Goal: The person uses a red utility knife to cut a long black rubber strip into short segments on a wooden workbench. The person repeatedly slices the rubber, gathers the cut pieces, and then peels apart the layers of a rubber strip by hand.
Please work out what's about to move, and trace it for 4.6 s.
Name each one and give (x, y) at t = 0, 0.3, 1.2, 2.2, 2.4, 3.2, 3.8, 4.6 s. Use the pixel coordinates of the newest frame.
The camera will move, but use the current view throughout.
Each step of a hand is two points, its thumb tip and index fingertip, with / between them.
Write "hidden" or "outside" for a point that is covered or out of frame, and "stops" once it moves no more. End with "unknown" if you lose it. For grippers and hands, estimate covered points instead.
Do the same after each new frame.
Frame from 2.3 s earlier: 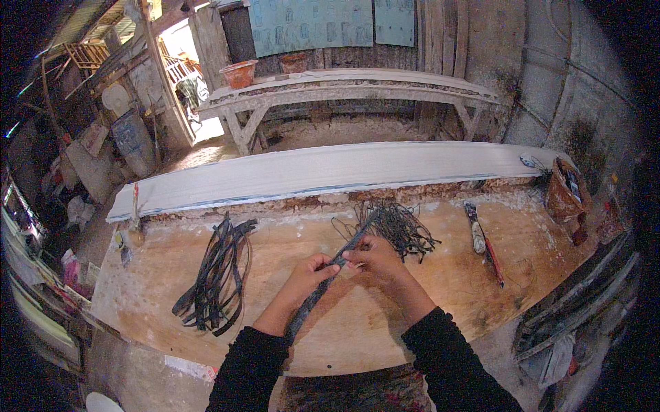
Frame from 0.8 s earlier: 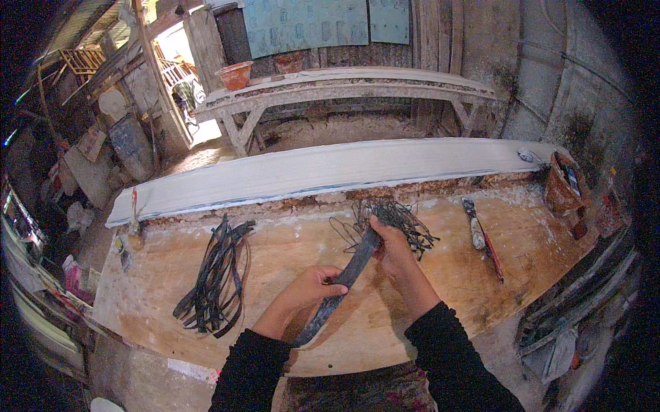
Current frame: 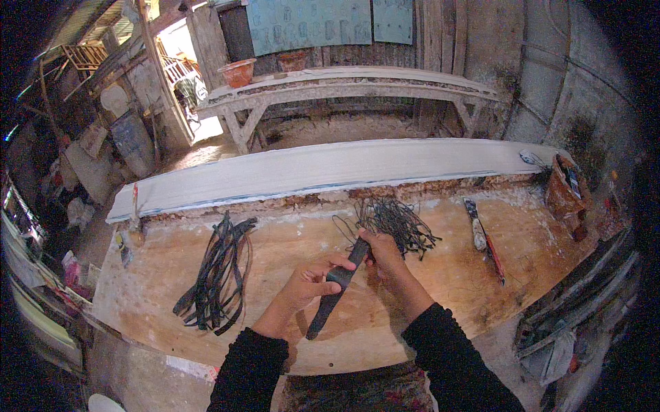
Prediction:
wide black rubber strip: (339, 280) (318, 265) (323, 262) (312, 265) (306, 264) (292, 255) (329, 276) (331, 280)
left hand: (340, 287)/(346, 277) (321, 252)/(320, 246) (310, 241)/(312, 245) (298, 238)/(295, 252) (286, 233)/(288, 247) (278, 232)/(276, 242) (328, 256)/(327, 254) (332, 261)/(328, 257)
right hand: (363, 228)/(361, 250) (337, 248)/(331, 265) (328, 267)/(333, 271) (320, 294)/(322, 295) (318, 297)/(321, 300) (330, 281)/(333, 285) (334, 258)/(336, 261) (338, 262)/(341, 262)

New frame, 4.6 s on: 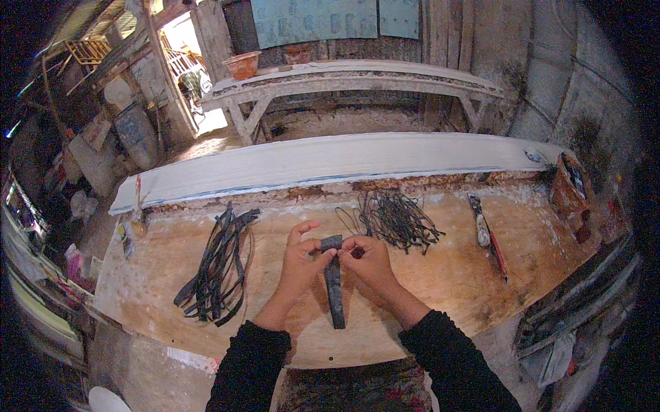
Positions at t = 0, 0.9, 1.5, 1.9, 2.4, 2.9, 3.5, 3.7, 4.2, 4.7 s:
wide black rubber strip: (332, 273) (325, 267) (185, 192) (320, 264) (325, 266) (328, 268) (329, 269) stops
narrow black rubber strip: hidden hidden (346, 269) (351, 300) stops
left hand: (333, 253)/(329, 250) (315, 244)/(317, 230) (163, 212)/(176, 202) (314, 244)/(317, 245) (327, 254)/(327, 252) (327, 256)/(326, 256) (328, 259)/(328, 259) stops

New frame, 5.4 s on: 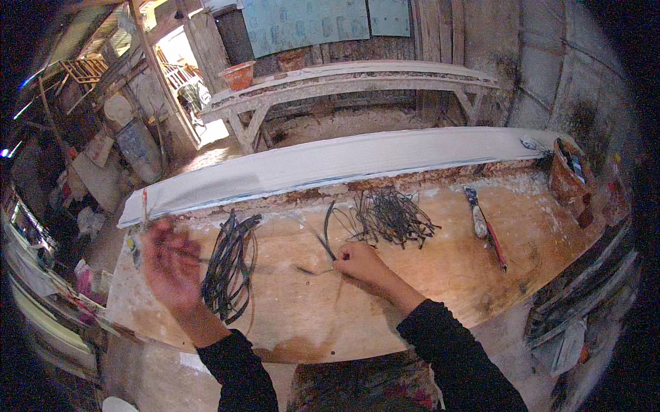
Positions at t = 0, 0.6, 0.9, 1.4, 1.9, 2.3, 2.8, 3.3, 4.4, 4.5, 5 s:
wide black rubber strip: (180, 252) (311, 253) (326, 253) (330, 255) (331, 256) (333, 257) (331, 259) (331, 259) (332, 257) (324, 249) (175, 290)
narrow black rubber strip: (329, 253) (324, 273) stops
left hand: (145, 241)/(159, 229) (310, 239)/(314, 238) (327, 249)/(327, 244) (329, 251)/(327, 247) (330, 251)/(331, 253) (331, 251)/(331, 252) (326, 249)/(330, 248) (323, 250)/(326, 247) (321, 256)/(326, 255) (313, 250)/(319, 249) (119, 266)/(122, 252)
right hand: (333, 266)/(343, 267) (338, 241)/(340, 242) (329, 247)/(330, 250) (335, 249)/(339, 251) (336, 254)/(341, 257) (333, 256)/(342, 259) (334, 250)/(338, 256) (337, 251)/(339, 255) (337, 250)/(337, 247) (339, 252)/(341, 249) (342, 251)/(347, 250)

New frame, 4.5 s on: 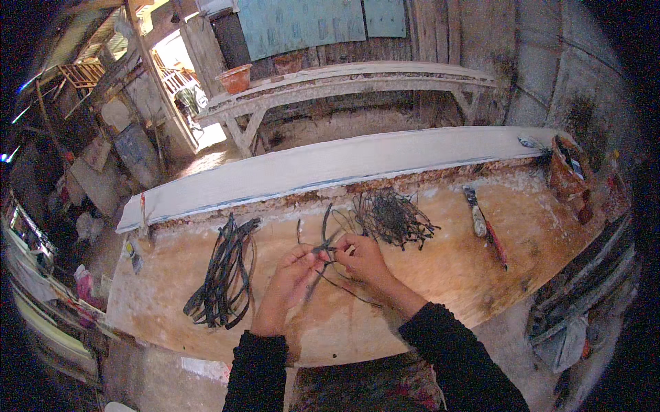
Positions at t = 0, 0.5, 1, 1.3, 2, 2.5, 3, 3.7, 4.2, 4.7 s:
wide black rubber strip: (322, 252) (173, 297) (292, 231) (313, 252) (294, 242) (334, 227) (322, 181) (299, 219) (310, 221) (295, 224)
thin dark rubber strand: hidden (333, 246) (348, 289) (346, 294) stops
left hand: (311, 254)/(317, 252) (116, 273)/(119, 259) (289, 235)/(290, 235) (309, 253)/(310, 253) (287, 252)/(285, 244) (291, 257)/(291, 252) (306, 241)/(307, 243) (320, 249)/(324, 251) (324, 251)/(326, 252) (316, 247)/(320, 251)
right hand: (337, 255)/(339, 252) (340, 254)/(345, 253) (338, 238)/(337, 241) (371, 211)/(355, 216) (374, 212)/(366, 212) (399, 200)/(397, 191) (358, 224)/(355, 219) (331, 255)/(331, 255) (332, 257)/(334, 257) (330, 252)/(327, 249)

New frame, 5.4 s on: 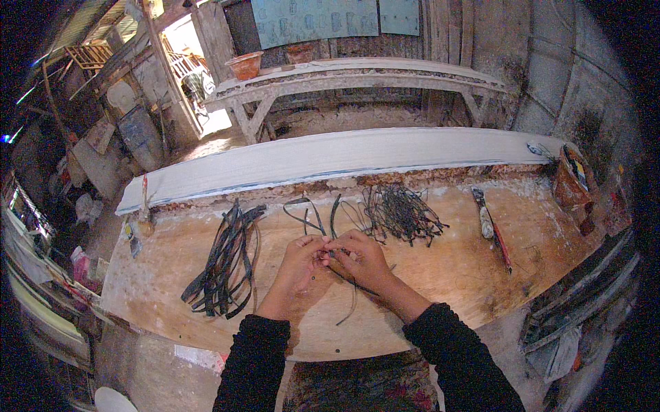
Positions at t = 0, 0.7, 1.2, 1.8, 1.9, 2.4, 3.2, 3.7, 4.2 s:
wide black rubber strip: (307, 214) (307, 216) (336, 219) (352, 224) (352, 226) (339, 250) stops
left hand: (323, 238)/(327, 241) (326, 238)/(322, 241) (328, 245)/(323, 246) (331, 247)/(323, 240) (333, 247)/(324, 240) (332, 246)/(323, 236) (334, 244)/(322, 226) (334, 248)/(330, 231) (331, 245)/(329, 240)
right hand: (338, 253)/(331, 246) (345, 240)/(340, 239) (336, 259)/(337, 251) (343, 250)/(341, 244) (343, 248)/(343, 242) (338, 243)/(341, 246) (340, 244)/(338, 240) (340, 247)/(341, 243) (343, 241)/(337, 242)

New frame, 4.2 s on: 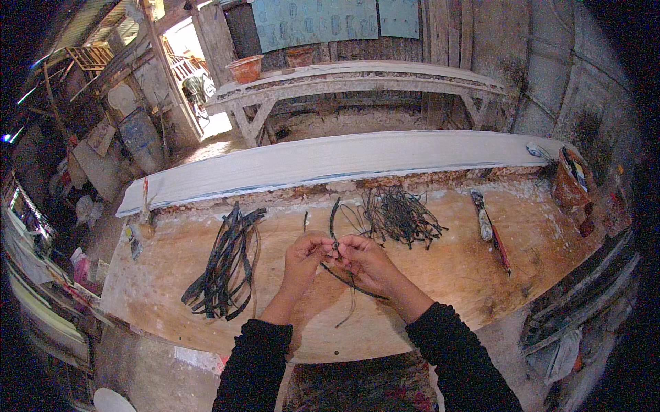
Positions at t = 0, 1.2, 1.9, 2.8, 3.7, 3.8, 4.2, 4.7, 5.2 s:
wide black rubber strip: (336, 251) (336, 253) (337, 245) (319, 241) (355, 245) (352, 239) (311, 248) (335, 246) (362, 244)
left hand: (330, 248)/(328, 243) (332, 248)/(329, 248) (334, 248)/(333, 231) (305, 231)/(306, 235) (348, 267)/(343, 265) (339, 251)/(334, 252) (306, 233)/(304, 233) (327, 242)/(324, 240) (354, 263)/(350, 260)
right hand: (342, 244)/(336, 245) (338, 248)/(337, 243) (343, 241)/(349, 224) (334, 256)/(331, 237) (368, 230)/(367, 220) (370, 226)/(369, 221) (324, 270)/(319, 268) (346, 252)/(348, 250) (376, 226)/(376, 220)

